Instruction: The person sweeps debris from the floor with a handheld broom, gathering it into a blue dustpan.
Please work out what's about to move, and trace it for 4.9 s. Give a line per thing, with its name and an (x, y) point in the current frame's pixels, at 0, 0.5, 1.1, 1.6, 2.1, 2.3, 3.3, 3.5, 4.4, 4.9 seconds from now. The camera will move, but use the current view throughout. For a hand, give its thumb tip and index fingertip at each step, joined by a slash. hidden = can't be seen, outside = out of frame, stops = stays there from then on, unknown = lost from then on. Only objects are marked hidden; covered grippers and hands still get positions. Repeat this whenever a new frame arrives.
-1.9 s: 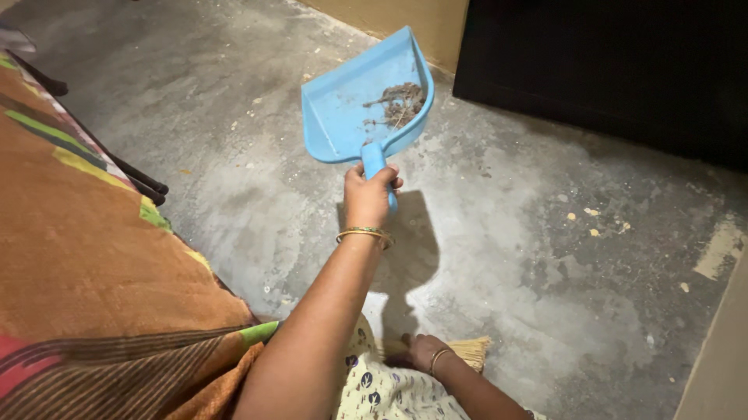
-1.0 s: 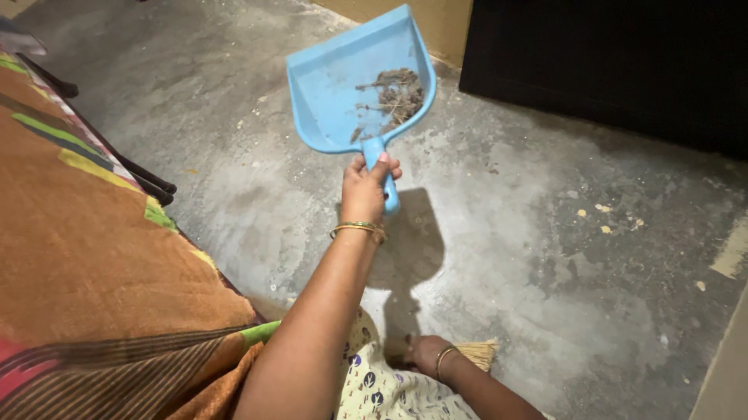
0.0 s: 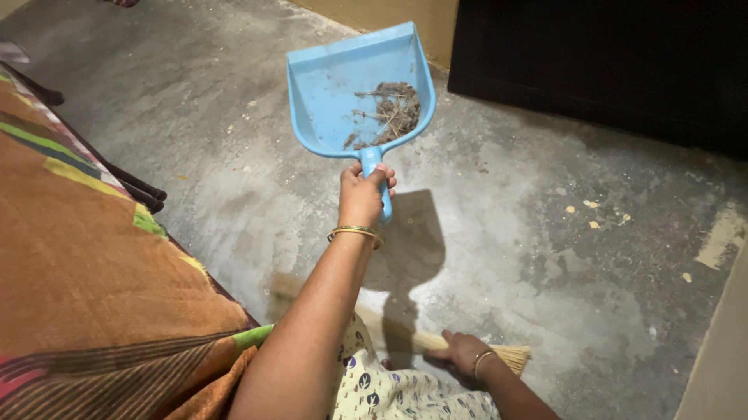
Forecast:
blue plastic dustpan: (360, 97) (376, 103) (378, 99) (381, 95) (380, 91) (381, 86) (370, 93) (369, 97) (375, 56) (399, 63)
straw hand broom: (383, 329) (429, 268) (450, 268) (518, 266) (456, 243) (548, 241) (555, 271) (485, 305) (651, 248) (473, 237)
left hand: (382, 165)/(370, 164) (395, 175)/(379, 169) (403, 175)/(372, 168) (406, 174)/(375, 166) (404, 171)/(373, 162) (407, 169)/(377, 160) (393, 183)/(363, 168) (394, 181)/(365, 166) (404, 156)/(373, 144) (429, 152)/(400, 142)
right hand: (438, 362)/(422, 358) (447, 315)/(449, 306) (471, 314)/(463, 304) (476, 320)/(492, 297) (455, 297)/(454, 270) (511, 305)/(525, 282) (539, 324)/(540, 307) (469, 354)/(477, 362) (610, 267)/(624, 253) (489, 291)/(482, 267)

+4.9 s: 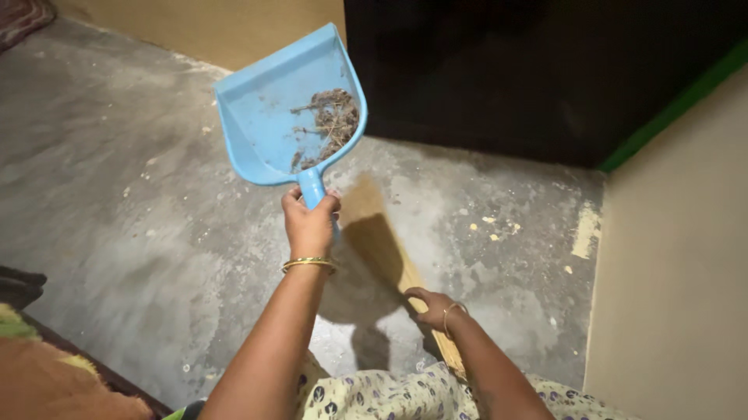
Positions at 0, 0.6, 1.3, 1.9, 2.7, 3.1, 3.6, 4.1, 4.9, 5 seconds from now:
blue plastic dustpan: (292, 114) (252, 130) (222, 127) (247, 139) (278, 139) (239, 142) (230, 150) (152, 185) (239, 245) (252, 249)
straw hand broom: (395, 266) (484, 284) (520, 243) (388, 229) (282, 302) (373, 247) (383, 253) (305, 297) (341, 216) (349, 214)
left hand: (335, 194)/(306, 188) (301, 203)/(276, 197) (296, 191)/(267, 190) (301, 200)/(273, 199) (326, 200)/(285, 197) (293, 206)/(261, 204) (264, 200)/(256, 205) (212, 229)/(192, 233) (254, 285)/(248, 286) (262, 292)/(255, 287)
right hand: (419, 316)/(409, 293) (483, 331)/(482, 306) (502, 275)/(507, 259) (406, 273)/(398, 254) (362, 329)/(340, 314) (430, 263)/(404, 258) (423, 253)/(429, 245) (352, 315)/(335, 315) (371, 259)/(370, 253) (385, 256)/(379, 247)

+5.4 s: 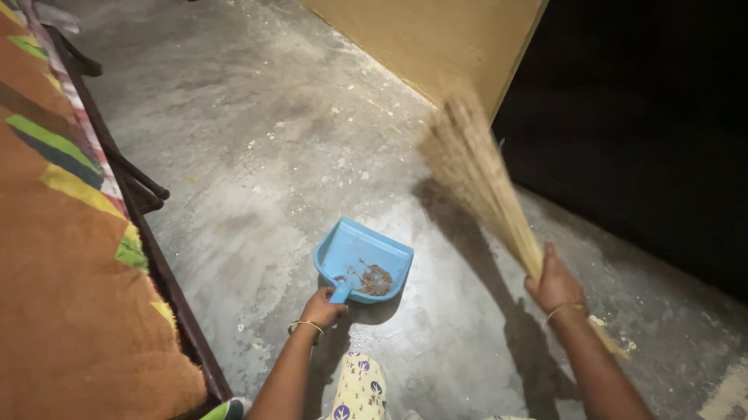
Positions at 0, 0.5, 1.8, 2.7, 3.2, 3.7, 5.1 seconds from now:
blue plastic dustpan: (362, 262) (380, 264) (377, 270) (364, 286) (350, 293) (334, 299) (332, 283)
straw hand broom: (503, 216) (488, 243) (504, 260) (520, 254) (461, 309) (457, 294) (468, 263)
left hand: (346, 309)/(334, 291) (355, 306)/(346, 288) (353, 303)/(346, 290) (330, 319)/(328, 303) (321, 325)/(318, 311) (298, 338)/(296, 321) (304, 323)/(292, 325)
right hand: (529, 284)/(549, 249) (509, 280)/(509, 265) (561, 314)/(539, 273) (567, 315)/(557, 272) (530, 368)/(504, 318) (489, 352)/(488, 313) (487, 334)/(493, 281)

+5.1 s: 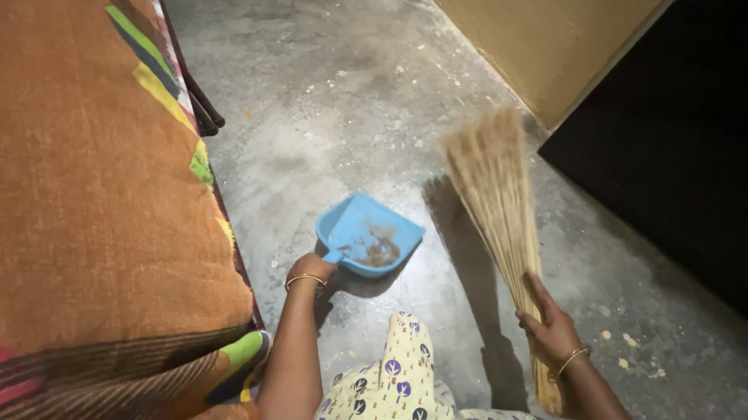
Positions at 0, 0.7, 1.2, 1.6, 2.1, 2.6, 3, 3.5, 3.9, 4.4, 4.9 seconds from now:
blue plastic dustpan: (367, 237) (333, 166) (338, 165) (383, 190) (390, 200) (371, 175) (362, 153) (365, 156) (327, 146) (342, 150) (366, 198)
straw hand broom: (512, 245) (347, 338) (419, 289) (466, 229) (467, 240) (454, 248) (344, 356) (460, 254) (440, 360) (539, 269) (610, 358)
left hand: (334, 269)/(322, 269) (329, 242)/(311, 233) (336, 244)/(322, 239) (350, 260)/(340, 253) (352, 265)/(342, 255) (351, 252)/(338, 242) (354, 241)/(342, 232) (354, 242)/(343, 233) (341, 233)/(330, 228) (346, 233)/(332, 227) (359, 255)/(346, 251)
right hand: (516, 318)/(534, 269) (420, 383)/(416, 366) (446, 330)/(431, 311) (500, 291)/(482, 270) (494, 304)/(480, 281) (471, 314)/(464, 287) (410, 379)/(408, 373) (485, 324)/(474, 298) (502, 400)/(520, 393) (521, 346)/(530, 324) (546, 359)/(576, 351)

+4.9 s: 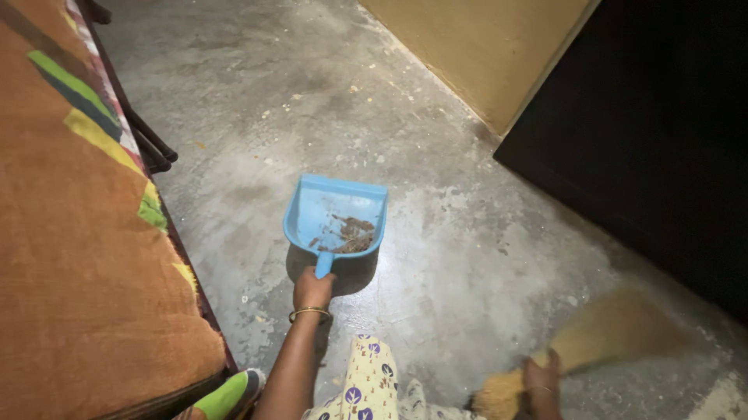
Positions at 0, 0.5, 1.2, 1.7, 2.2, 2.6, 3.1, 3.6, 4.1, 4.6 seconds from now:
blue plastic dustpan: (335, 219) (329, 229) (331, 236) (325, 235) (330, 227) (322, 216) (327, 228) (330, 230) (337, 224) (340, 228)
straw hand broom: (579, 344) (440, 260) (486, 297) (630, 380) (515, 255) (470, 237) (626, 293) (473, 236) (594, 301) (580, 279)
left hand: (333, 276)/(321, 273) (329, 278)/(318, 280) (329, 281)/(323, 286) (323, 281)/(308, 283) (326, 282)/(316, 280) (325, 264)/(315, 266) (336, 278)/(330, 285) (339, 280)/(332, 285) (346, 281)/(338, 286) (347, 284)/(339, 287)
right hand: (522, 354)/(548, 342) (441, 315)/(443, 285) (478, 344)/(482, 313) (568, 358)/(600, 355) (487, 289)/(500, 268) (454, 290)/(457, 261) (582, 292)/(611, 283) (471, 297)/(472, 265) (552, 328)/(574, 310) (526, 313)/(545, 294)

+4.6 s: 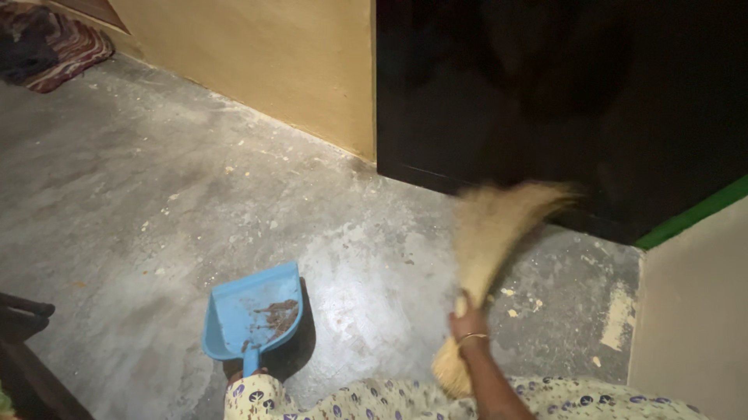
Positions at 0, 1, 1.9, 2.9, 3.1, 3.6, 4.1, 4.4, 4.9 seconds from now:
blue plastic dustpan: (254, 314) (254, 335) (244, 335) (203, 331) (190, 336) (210, 316) (182, 349) (188, 343) (211, 330)
straw hand broom: (482, 268) (430, 281) (373, 298) (304, 391) (301, 330) outside (285, 289) (298, 340) (348, 286)
left hand: (280, 368)/(274, 374) (269, 382)/(262, 387) (262, 381)/(253, 385) (244, 386)/(233, 389) (242, 384)/(234, 388) (253, 371)/(248, 372) (245, 377)/(243, 382) (249, 379)/(244, 383) (259, 375)/(255, 380)
right hand: (452, 318)/(462, 294) (429, 320)/(428, 296) (378, 335)/(373, 311) (338, 405)/(324, 405) (344, 363)/(326, 353) outside (323, 320)/(307, 307) (354, 356)/(340, 341) (395, 328)/(383, 316)

